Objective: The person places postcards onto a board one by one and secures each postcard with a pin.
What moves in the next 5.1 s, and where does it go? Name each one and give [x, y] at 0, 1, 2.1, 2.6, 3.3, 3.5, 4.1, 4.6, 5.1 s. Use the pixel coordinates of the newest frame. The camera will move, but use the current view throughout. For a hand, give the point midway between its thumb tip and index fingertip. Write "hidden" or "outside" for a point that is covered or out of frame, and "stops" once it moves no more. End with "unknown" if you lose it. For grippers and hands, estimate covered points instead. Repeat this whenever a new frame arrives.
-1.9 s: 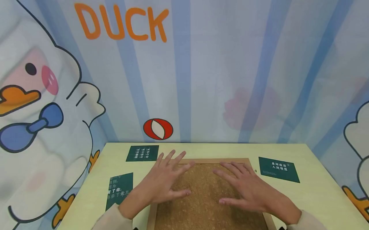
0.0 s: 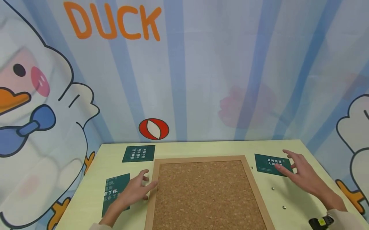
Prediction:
green postcard with two lines of white text: [273, 165] [273, 165] [280, 167] [280, 158] [235, 168] [222, 179] [195, 198] [180, 208] [175, 210]
left hand: [156, 170] [156, 180] stops
right hand: [271, 154] [276, 163] [280, 158] [282, 150] [237, 157] [224, 167] [199, 182] [187, 196] [184, 199]

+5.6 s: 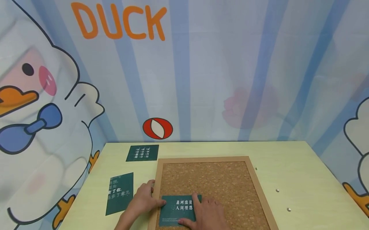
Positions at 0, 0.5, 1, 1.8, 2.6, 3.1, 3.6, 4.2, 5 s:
small silver thumbtack: [277, 190] [277, 190] [277, 190] hidden hidden hidden [205, 182] [200, 196] [197, 196]
right hand: [186, 202] [188, 199] [227, 177] [264, 184] [269, 184] [240, 177] [203, 177] [199, 189] [196, 189]

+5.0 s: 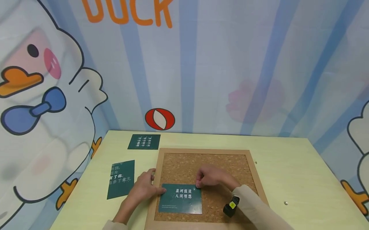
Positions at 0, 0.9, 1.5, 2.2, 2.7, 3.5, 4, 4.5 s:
left hand: [162, 174] [162, 175] [162, 175] [162, 175] [162, 175] [162, 175] [144, 165] [126, 171]
right hand: [196, 180] [197, 181] [196, 180] [197, 178] [199, 177] [248, 166] stops

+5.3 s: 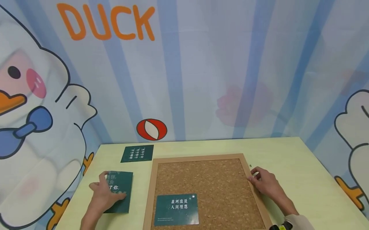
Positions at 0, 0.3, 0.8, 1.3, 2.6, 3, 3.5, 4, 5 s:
green postcard with large faded text: [118, 191] [131, 182] [155, 176] [170, 177] [206, 178] [209, 179] stops
left hand: [121, 179] [134, 169] [155, 165] [170, 164] [200, 165] [204, 167] [204, 169] [204, 163] [202, 163]
right hand: [244, 171] [244, 171] [244, 171] [244, 171] [244, 171] [244, 171] [244, 171] [244, 171] [269, 196]

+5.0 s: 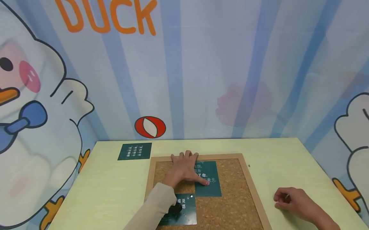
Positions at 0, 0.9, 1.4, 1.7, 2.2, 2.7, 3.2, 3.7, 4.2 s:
small silver thumbtack: [276, 203] [268, 190] [234, 170] [221, 167] [215, 164] stops
right hand: [268, 197] [260, 185] [229, 167] [217, 162] [211, 159] stops

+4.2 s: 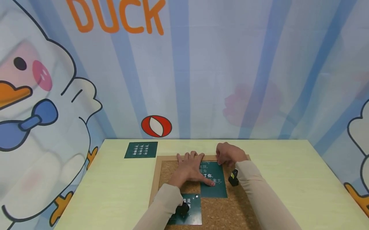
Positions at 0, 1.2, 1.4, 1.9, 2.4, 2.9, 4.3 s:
left hand: [206, 163] [206, 163] [206, 163] [206, 163] [200, 154] [149, 143] [129, 142]
right hand: [216, 159] [238, 158] [248, 165] [250, 179] stops

